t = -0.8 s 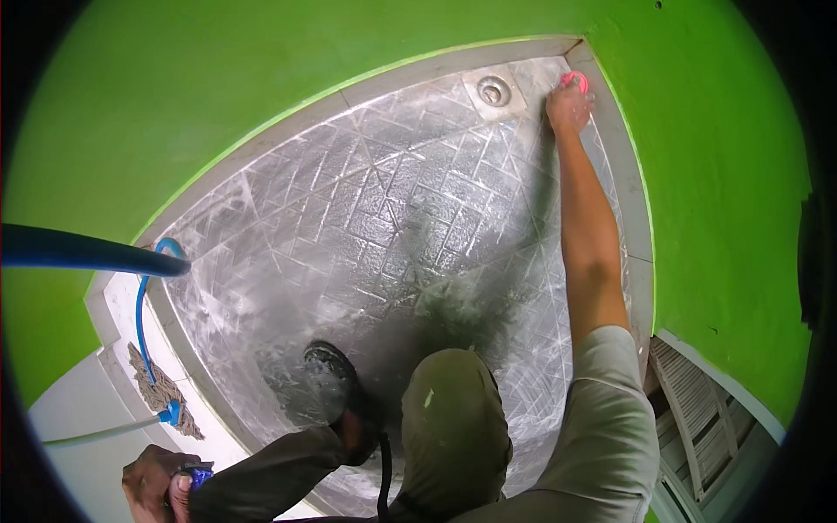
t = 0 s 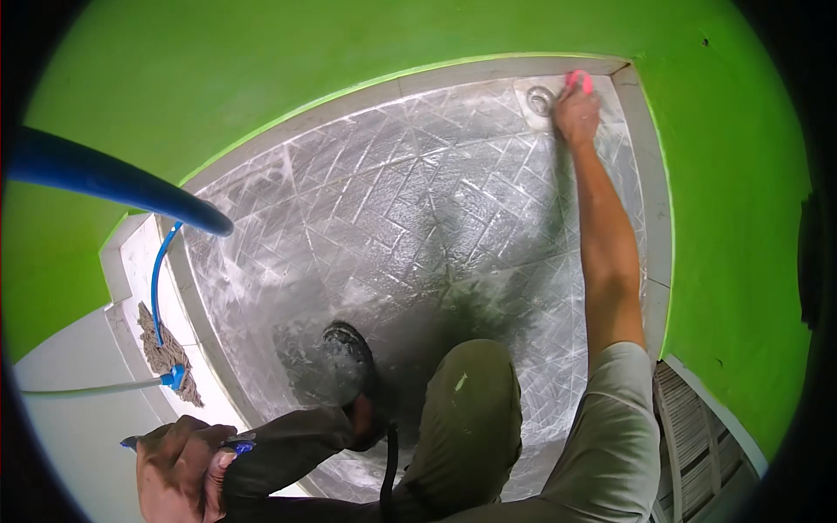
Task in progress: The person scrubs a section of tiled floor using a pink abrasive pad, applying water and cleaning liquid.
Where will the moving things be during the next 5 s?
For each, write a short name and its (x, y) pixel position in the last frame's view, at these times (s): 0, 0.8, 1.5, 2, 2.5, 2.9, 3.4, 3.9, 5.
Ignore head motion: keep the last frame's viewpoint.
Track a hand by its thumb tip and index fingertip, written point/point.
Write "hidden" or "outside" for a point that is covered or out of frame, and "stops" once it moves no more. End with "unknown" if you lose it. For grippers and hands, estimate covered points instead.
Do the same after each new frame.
pink scrubbing pad: (578, 84) (578, 94) (587, 89) (579, 93) (576, 97) (531, 121) (551, 182) (614, 229) (570, 407)
small blue cleaner sachet: (235, 446) (229, 435) (247, 432) (233, 437) (228, 453) (224, 464) (217, 465) (248, 491) (648, 393)
left hand: (220, 452)/(217, 441) (214, 436)/(218, 427) (221, 430)/(232, 424) (213, 432)/(225, 428) (212, 445)/(227, 435) (202, 466)/(213, 450) (198, 467)/(214, 454) (232, 495)/(236, 472) (664, 402)/(653, 381)
right hand: (562, 87)/(572, 83) (577, 102)/(586, 101) (577, 95)/(588, 89) (573, 96)/(584, 86) (575, 107)/(590, 99) (527, 126)/(537, 116) (541, 195)/(551, 174) (605, 222)/(610, 224) (567, 405)/(565, 407)

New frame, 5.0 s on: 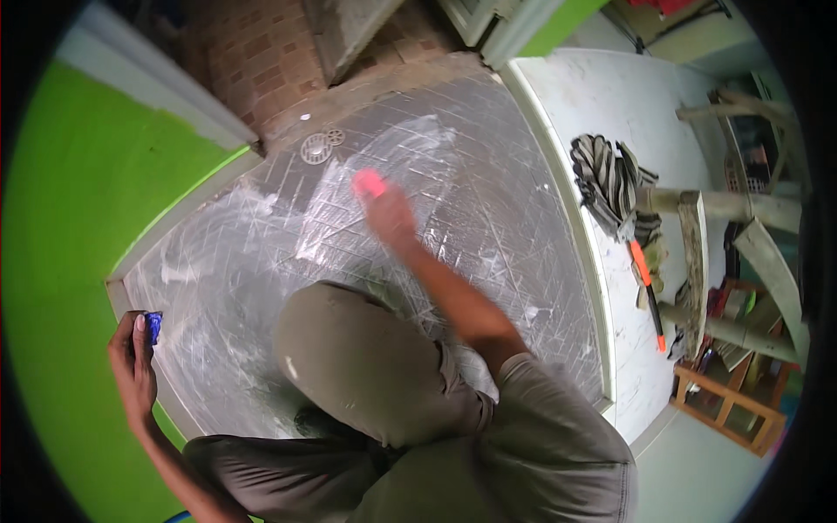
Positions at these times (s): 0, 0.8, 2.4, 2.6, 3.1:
pink scrubbing pad: (370, 184) (318, 230) (297, 168) (250, 210) (259, 192)
small blue cleaner sachet: (152, 327) (155, 309) (135, 425) (142, 422) (145, 419)
left hand: (137, 326)/(146, 328) (135, 297)/(140, 312) (125, 421)/(135, 423) (131, 415)/(140, 419) (137, 424)/(146, 428)
right hand: (364, 195)/(374, 190) (329, 236)/(333, 224) (284, 180)/(294, 162) (255, 202)/(257, 183) (253, 213)/(257, 195)

